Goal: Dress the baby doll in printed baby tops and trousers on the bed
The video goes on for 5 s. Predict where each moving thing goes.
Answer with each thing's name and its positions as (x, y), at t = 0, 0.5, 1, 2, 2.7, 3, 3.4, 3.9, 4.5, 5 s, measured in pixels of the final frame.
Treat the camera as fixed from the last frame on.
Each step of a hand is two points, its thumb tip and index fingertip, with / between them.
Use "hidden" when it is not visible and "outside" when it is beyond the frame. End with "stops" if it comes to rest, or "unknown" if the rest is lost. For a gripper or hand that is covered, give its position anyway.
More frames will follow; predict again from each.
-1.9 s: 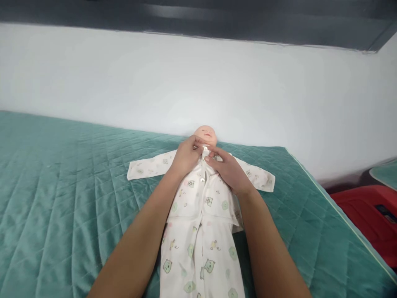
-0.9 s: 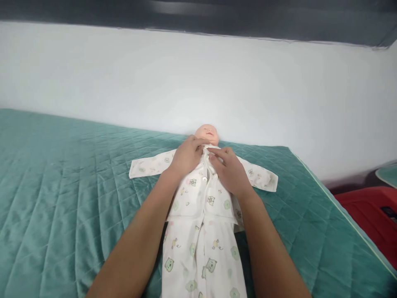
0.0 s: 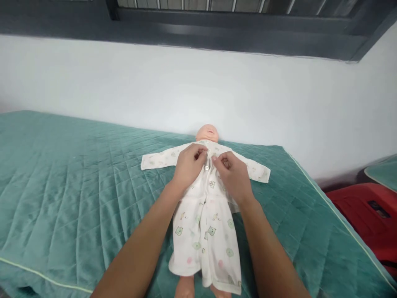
left hand: (203, 152)/(207, 151) (207, 169)/(206, 171) (208, 171)/(207, 170) (206, 166)/(207, 169) (212, 173)/(209, 171) (208, 173)/(208, 170) (210, 175)/(210, 168) (205, 173)/(210, 168) stops
right hand: (214, 157)/(219, 164) (210, 167)/(211, 172) (215, 168)/(215, 173) (210, 167)/(211, 177) (208, 172)/(212, 169) (208, 176)/(210, 170) (210, 174)/(211, 169) (210, 167)/(212, 171) (207, 169)/(210, 172) (207, 169)/(210, 172)

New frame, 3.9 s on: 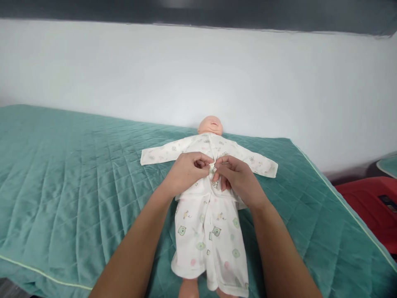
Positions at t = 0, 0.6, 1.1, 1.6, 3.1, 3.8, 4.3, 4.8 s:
white printed baby top: (211, 165) (209, 165) (209, 166) (210, 165) (207, 173) (208, 174) (209, 171) (209, 165)
left hand: (209, 169)/(215, 164) (208, 169)/(214, 168) (209, 168)/(213, 166) (207, 168)/(212, 161) (204, 193)/(206, 182) (184, 181)/(192, 188) (167, 168)/(167, 159) (148, 162)/(151, 148)
right hand: (215, 163)/(216, 167) (211, 165)/(215, 168) (211, 165)/(215, 168) (213, 166)/(215, 168) (241, 179)/(238, 190) (241, 179)/(236, 187) (238, 180)/(235, 189) (273, 169)/(279, 166)

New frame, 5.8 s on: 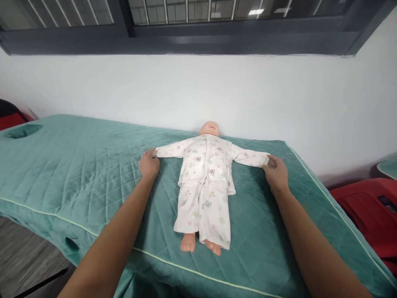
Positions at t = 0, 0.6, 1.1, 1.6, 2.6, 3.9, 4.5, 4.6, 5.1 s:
white printed baby trousers: (203, 210) (203, 210) (203, 210) (203, 210) (203, 200) (202, 205) (204, 204) (203, 204) (202, 207)
left hand: (154, 157)/(155, 149) (155, 156)/(155, 150) (156, 156)/(156, 150) (154, 156)/(157, 152) (179, 227)/(182, 220) (179, 253)/(189, 241) (200, 234)/(202, 233) (201, 237)/(202, 237) (185, 253)/(190, 246)
right hand: (263, 166)/(266, 155) (260, 161)/(265, 152) (265, 161)/(266, 149) (264, 164)/(265, 155) (201, 233)/(192, 229) (224, 253)/(218, 232) (223, 245)/(221, 244) (226, 249)/(224, 248) (228, 255)/(228, 251)

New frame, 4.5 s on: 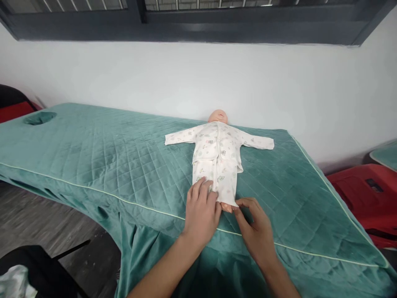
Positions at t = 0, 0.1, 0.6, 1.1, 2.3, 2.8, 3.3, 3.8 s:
left hand: (216, 199)/(217, 199) (217, 201)/(218, 200) (205, 211)/(210, 206) (194, 201)/(194, 196) (194, 204)/(195, 204) stops
right hand: (235, 206)/(233, 205) (238, 207)/(236, 206) (239, 213)/(239, 210) (219, 207)/(212, 199) (214, 206)/(209, 204) (234, 205)/(231, 201) (227, 210)/(228, 204) (229, 210)/(228, 208)

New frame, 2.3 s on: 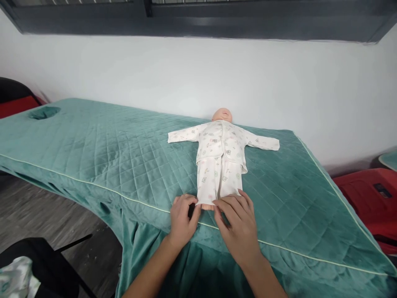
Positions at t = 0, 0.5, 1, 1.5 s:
right hand: (218, 207)/(213, 204) (238, 207)/(236, 202) (231, 211)/(232, 205) (232, 211)/(231, 209)

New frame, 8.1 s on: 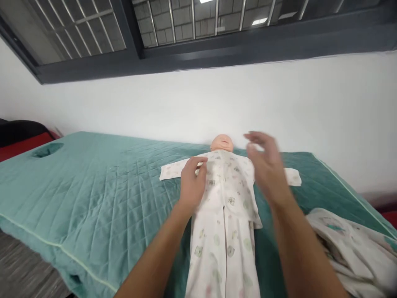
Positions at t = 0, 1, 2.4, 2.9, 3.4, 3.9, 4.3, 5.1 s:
left hand: (205, 165)/(209, 163) (218, 154)/(226, 152) (219, 166)/(223, 162) (220, 166)/(223, 163) (221, 168)/(223, 167) (217, 169)/(226, 168) (216, 169)/(223, 169) (219, 182)/(225, 182)

